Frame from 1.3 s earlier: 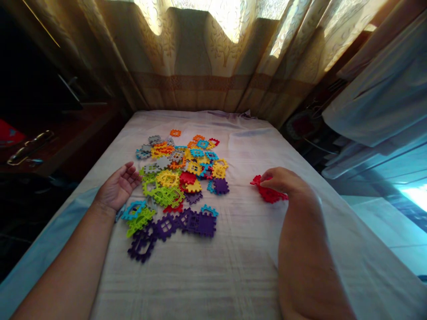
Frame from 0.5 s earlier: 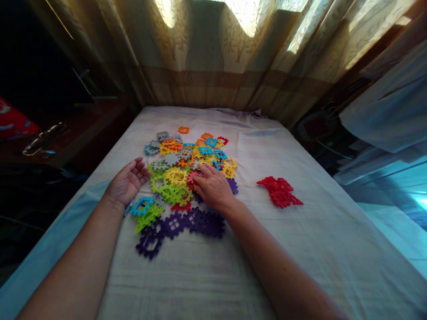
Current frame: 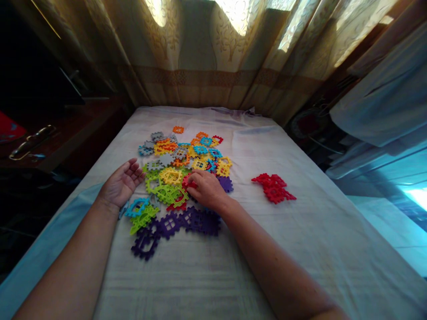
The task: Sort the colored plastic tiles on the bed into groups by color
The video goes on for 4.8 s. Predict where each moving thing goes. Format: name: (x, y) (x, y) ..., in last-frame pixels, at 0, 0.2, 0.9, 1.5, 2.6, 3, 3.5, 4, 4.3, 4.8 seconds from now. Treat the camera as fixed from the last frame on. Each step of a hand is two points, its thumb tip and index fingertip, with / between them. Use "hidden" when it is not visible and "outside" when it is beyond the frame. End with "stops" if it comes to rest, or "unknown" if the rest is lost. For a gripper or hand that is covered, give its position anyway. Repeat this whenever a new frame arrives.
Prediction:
red plastic tile: (188, 181) (189, 183) (261, 184) hidden hidden hidden hidden hidden hidden hidden
red plastic tile: hidden hidden (186, 185) (186, 186) (270, 181) (268, 185) hidden hidden hidden hidden
red cutout tile: (177, 207) (177, 207) (177, 207) (177, 207) (177, 207) (177, 207) (177, 207) (175, 204) (175, 200) (177, 191)
right hand: (189, 187)/(188, 185) (189, 187)/(188, 185) (266, 190)/(257, 179) (189, 198)/(185, 188) (264, 179)/(265, 179) (269, 176)/(269, 173) (189, 203)/(185, 203) (180, 210)/(177, 200) (181, 205)/(182, 197) (187, 190)/(187, 192)

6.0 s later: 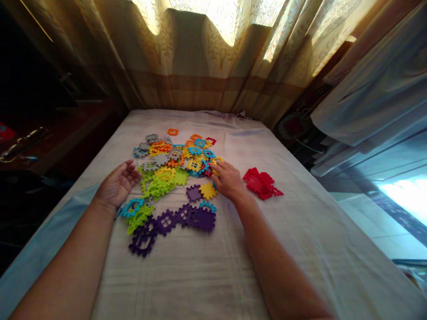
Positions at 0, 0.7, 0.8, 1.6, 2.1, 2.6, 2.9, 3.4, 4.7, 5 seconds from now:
red cutout tile: (208, 173) (208, 176) (207, 176) (260, 162) (253, 170) hidden hidden hidden hidden hidden
red cutout tile: (211, 141) (211, 141) (211, 141) (211, 141) (211, 141) (211, 141) (211, 141) (211, 141) (238, 153) (264, 174)
right hand: (215, 174)/(211, 167) (210, 179)/(207, 174) (210, 179)/(208, 175) (258, 166)/(257, 166) (248, 171)/(247, 169) (219, 175)/(217, 176) (210, 177)/(207, 175) (200, 160)/(195, 157) (236, 159)/(238, 155) (257, 176)/(257, 170)

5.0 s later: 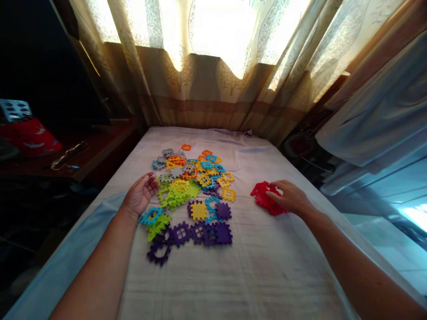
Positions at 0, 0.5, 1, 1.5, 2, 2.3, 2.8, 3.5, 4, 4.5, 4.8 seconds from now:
pile of red tiles: (269, 198) (262, 188) (260, 163) (259, 158) (260, 158) (259, 158) (261, 161) stops
red triangular tile: hidden hidden (245, 172) (245, 172) (250, 161) (250, 160) (250, 160) hidden hidden hidden hidden
solid purple square tile: (223, 234) (223, 234) (223, 234) (223, 234) (223, 234) (223, 234) (223, 234) hidden hidden (238, 232) (237, 232)
left hand: (147, 178)/(149, 175) (147, 178)/(149, 174) (147, 180)/(151, 174) (147, 180)/(151, 175) (149, 179)/(151, 174) (152, 177)/(153, 175) (152, 177)/(152, 175) (165, 182)/(165, 180) (189, 238)/(188, 219) (188, 247)/(190, 235) (186, 247)/(189, 235)
right hand: (266, 191)/(265, 186) (253, 197)/(256, 184) (252, 165)/(256, 158) (249, 165)/(254, 157) (253, 162)/(252, 160) (253, 162)/(252, 160) (212, 160)/(216, 155) (206, 209)/(203, 197) (233, 224)/(227, 214) (236, 234)/(231, 221) (232, 235)/(230, 220)

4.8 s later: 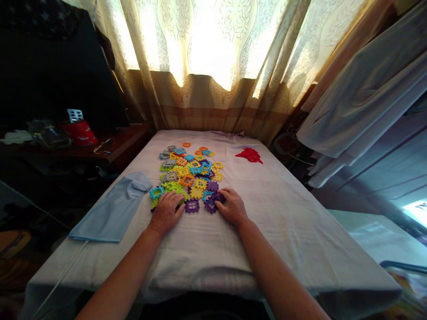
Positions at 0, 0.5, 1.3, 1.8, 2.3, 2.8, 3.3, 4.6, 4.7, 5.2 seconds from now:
solid purple square tile: (220, 197) (238, 191) (241, 192) (243, 193) (243, 193) hidden hidden hidden hidden hidden
purple window tile: (211, 206) (211, 206) (211, 206) (209, 206) (209, 206) (238, 189) (239, 192) (243, 194) stops
right hand: (217, 202)/(216, 192) (235, 194)/(236, 186) (234, 194)/(231, 189) (208, 211)/(207, 202) (208, 212)/(206, 203) (235, 192)/(236, 185) (237, 194)/(237, 189) (206, 204)/(202, 199) (197, 208)/(196, 203) (199, 217)/(198, 215)

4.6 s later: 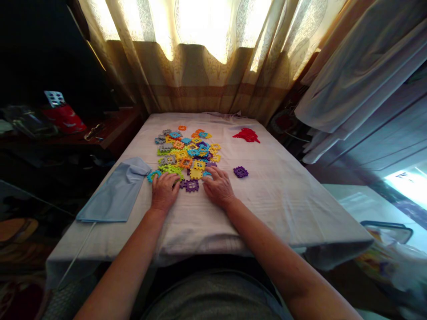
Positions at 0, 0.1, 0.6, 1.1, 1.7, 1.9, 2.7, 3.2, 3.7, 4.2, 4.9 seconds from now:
purple window tile: (191, 186) (191, 186) (197, 188) (223, 171) (239, 170) (240, 170) (240, 170) (240, 170) hidden hidden hidden
purple window tile: hidden hidden (180, 183) (179, 183) (183, 187) (189, 189) (197, 188) (196, 189) (245, 166) (249, 169) (246, 170)
left hand: (178, 182)/(180, 179) (177, 182)/(179, 179) (175, 183)/(179, 182) (180, 187)/(179, 181) (185, 192)/(184, 187) (189, 195)/(191, 187) (176, 187)/(176, 181) (184, 189)/(186, 180) (180, 189)/(180, 184) (170, 181)/(170, 177) (172, 180)/(171, 179)
right hand: (205, 183)/(202, 179) (197, 188)/(195, 184) (199, 195)/(198, 193) (220, 176)/(221, 172) (237, 170)/(238, 168) (219, 177)/(217, 176) (197, 194)/(198, 186) (197, 193)/(199, 188) (242, 168)/(247, 165) (249, 169)/(251, 168) (178, 185)/(179, 184)

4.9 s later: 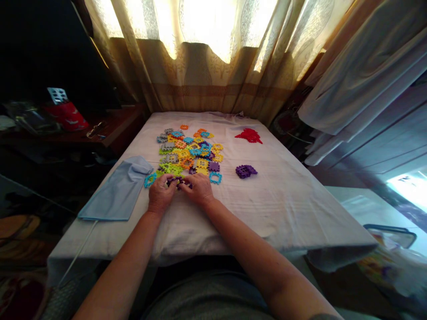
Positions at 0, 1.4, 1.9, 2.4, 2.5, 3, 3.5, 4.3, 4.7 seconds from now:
purple arch tile: (174, 181) (246, 166) (244, 167) hidden hidden hidden hidden hidden hidden
purple triangular tile: (188, 185) (188, 185) (186, 186) (193, 183) (208, 176) (244, 171) hidden hidden hidden
small purple tile: hidden hidden hidden hidden hidden hidden hidden (168, 178) (199, 181)
left hand: (174, 180)/(173, 178) (177, 183)/(179, 179) (173, 184)/(177, 178) (172, 185)/(176, 179) (173, 185)/(176, 180) (176, 186)/(181, 185) (166, 183)/(160, 175) (171, 179)/(172, 179) (195, 184)/(196, 183)
right hand: (180, 185)/(182, 183) (251, 167)/(251, 164) (191, 188)/(188, 181) (193, 187)/(195, 180) (206, 177)/(209, 171) (244, 169)/(250, 167) (230, 172)/(228, 170) (229, 174)/(225, 173) (211, 181)/(208, 174)

